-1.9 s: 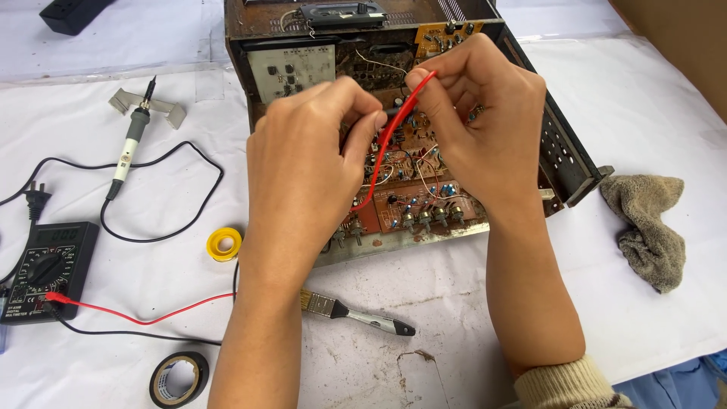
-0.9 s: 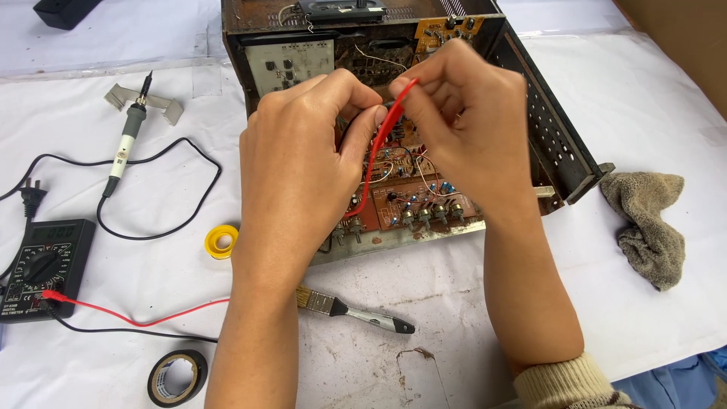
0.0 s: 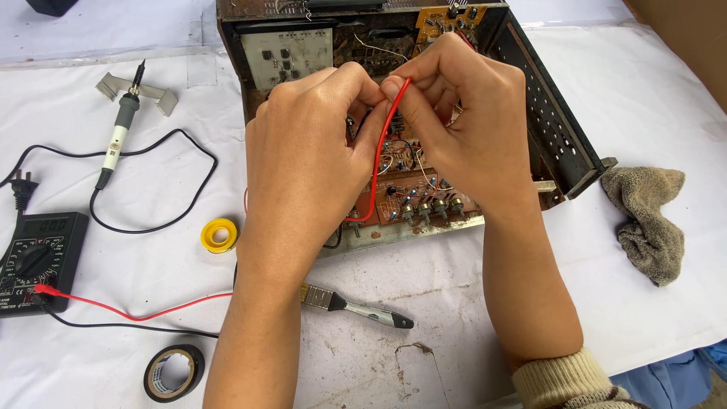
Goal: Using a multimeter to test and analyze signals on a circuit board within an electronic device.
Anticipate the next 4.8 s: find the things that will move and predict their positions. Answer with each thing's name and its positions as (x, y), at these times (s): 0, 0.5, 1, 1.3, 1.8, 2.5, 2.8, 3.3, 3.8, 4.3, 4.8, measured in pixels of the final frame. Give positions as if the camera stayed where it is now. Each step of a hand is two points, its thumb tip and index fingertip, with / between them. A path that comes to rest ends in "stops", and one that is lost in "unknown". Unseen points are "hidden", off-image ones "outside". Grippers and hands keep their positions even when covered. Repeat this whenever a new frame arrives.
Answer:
red multimeter probe: (387, 120) (409, 107) (422, 93) (398, 90) (415, 100) (426, 109) (415, 112) (441, 116) (434, 120) (430, 123) (407, 110)
black multimeter probe: (359, 123) (370, 119) (368, 107) (388, 74) (365, 96) (370, 106) (378, 97) (370, 116) hidden hidden hidden
left hand: (385, 100)/(368, 121) (393, 100)/(376, 113) (385, 86)/(378, 92) (377, 80)/(373, 93) (379, 97)/(377, 88) (381, 93)/(374, 89) (393, 92)/(384, 90) (388, 86)/(378, 92) (398, 89)/(377, 105) (394, 90)/(369, 108) (392, 85)/(374, 98)
right hand: (394, 79)/(401, 94) (403, 60)/(416, 83) (402, 62)/(397, 71) (411, 60)/(408, 75) (396, 77)/(400, 98) (403, 74)/(407, 96) (428, 74)/(423, 87) (410, 63)/(420, 91) (404, 70)/(410, 92) (399, 75)/(410, 97) (407, 62)/(413, 83)

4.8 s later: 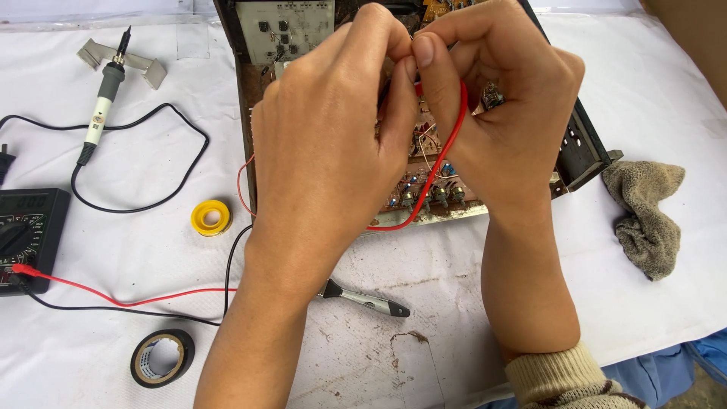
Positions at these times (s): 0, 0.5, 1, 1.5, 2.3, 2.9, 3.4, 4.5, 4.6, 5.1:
red multimeter probe: (420, 89) (414, 79) (432, 76) (416, 60) (464, 54) (467, 58) (439, 69) (486, 54) (450, 71) (508, 52)
black multimeter probe: hidden (373, 77) (427, 54) (379, 54) hidden hidden hidden hidden hidden hidden
left hand: (408, 57)/(387, 72) (401, 42)/(396, 62) (400, 37)/(398, 57) (409, 36)/(406, 49) (415, 47)/(410, 58) (409, 57)/(386, 88) (414, 57)/(396, 84) (440, 63)/(408, 86) (425, 60)/(407, 84) (464, 66)/(445, 67)
right hand: (423, 34)/(429, 58) (425, 24)/(439, 55) (461, 6)/(480, 50) (428, 48)/(433, 41) (442, 41)/(440, 50) (443, 45)/(444, 54) (464, 29)/(511, 106) (463, 36)/(486, 75) (475, 31)/(501, 73) (490, 35)/(494, 61)

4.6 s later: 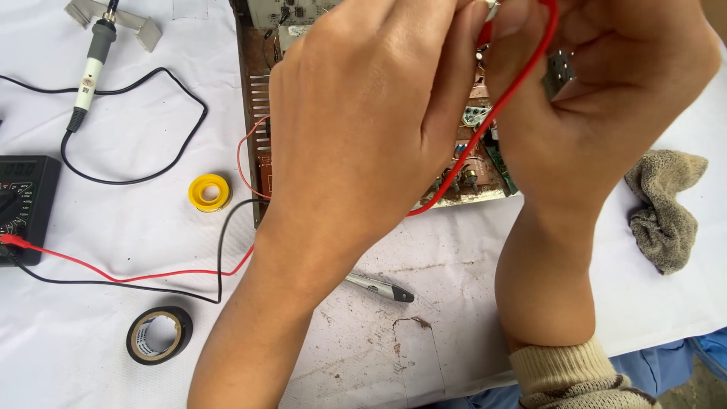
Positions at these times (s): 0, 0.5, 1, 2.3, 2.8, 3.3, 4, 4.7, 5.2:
red multimeter probe: (485, 33) (562, 10) (566, 6) (513, 32) (584, 14) (565, 26) (493, 49) (505, 49) (523, 42)
left hand: (464, 14)/(437, 45) (513, 22)/(486, 25) (499, 29)/(494, 17) (487, 4)/(466, 30) (510, 30)/(493, 33) (523, 51)/(477, 61) (481, 29)/(446, 50) (497, 21)/(475, 44) (487, 15)/(487, 34)
right hand: outside/(548, 38) outside/(542, 21) outside/(553, 15) outside outside/(555, 15) (548, 0)/(543, 17) outside/(540, 2) outside/(561, 5) outside

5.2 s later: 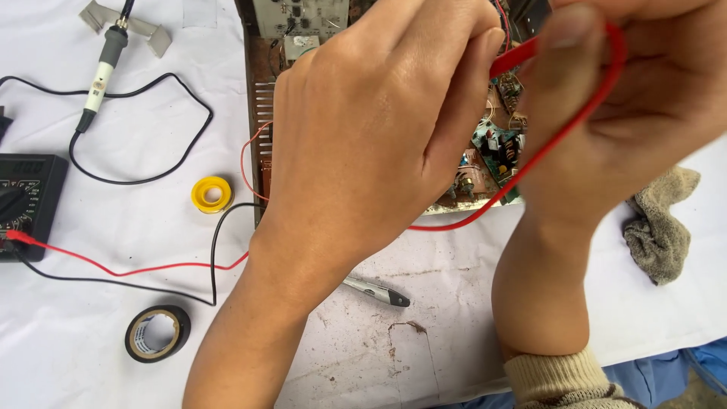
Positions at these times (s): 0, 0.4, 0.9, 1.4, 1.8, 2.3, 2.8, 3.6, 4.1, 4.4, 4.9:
red multimeter probe: (513, 57) (535, 47) (501, 55) (468, 66) (416, 110) (400, 111) (383, 90) (375, 95) stops
left hand: (479, 32)/(479, 49) (471, 30)/(458, 45) (474, 30)/(457, 57) (451, 34)/(431, 62) (396, 77)/(376, 82) (378, 77)/(363, 74) (354, 57)/(345, 66) (354, 72)/(343, 83) (358, 79)/(347, 85) (359, 85)/(346, 86) (363, 84)/(348, 85)
right hand: (576, 0)/(588, 19) (509, 13)/(515, 33) outside/(567, 11) (497, 3)/(495, 20) (449, 66)/(436, 82) (425, 95)/(420, 94) (408, 62)/(398, 67) (392, 73)/(379, 79) (388, 74)/(378, 82) (386, 76)/(377, 82) (385, 80)/(380, 87)

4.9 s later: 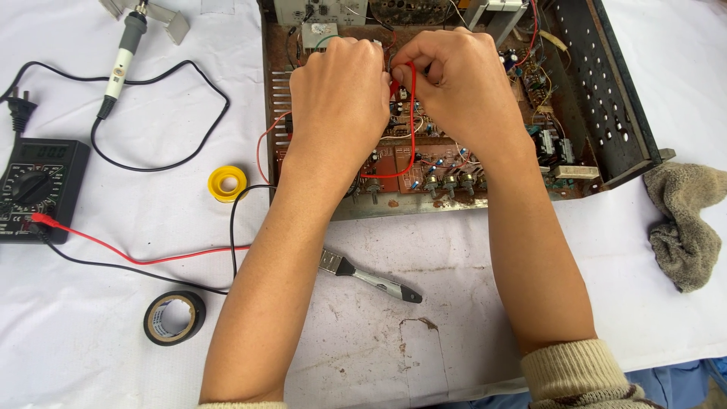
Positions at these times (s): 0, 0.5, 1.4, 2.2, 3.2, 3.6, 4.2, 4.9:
red multimeter probe: (395, 86) (404, 76) (408, 71) (511, 21) (454, 83) (467, 109) (414, 137) (381, 135)
black multimeter probe: hidden hidden hidden outside (372, 73) hidden hidden hidden
left hand: (383, 75)/(368, 76) (384, 77)/(373, 83) (388, 69)/(384, 77) outside (360, 92)/(341, 103) (304, 169)/(332, 161) (332, 157)/(360, 148) (323, 142)/(349, 148)
right hand: (406, 72)/(400, 79) (410, 82)/(403, 75) (412, 71)/(402, 66) (542, 27)/(547, 22) (503, 90)/(493, 83) (500, 113)/(496, 111) (441, 138)/(436, 129) (395, 128)/(392, 133)

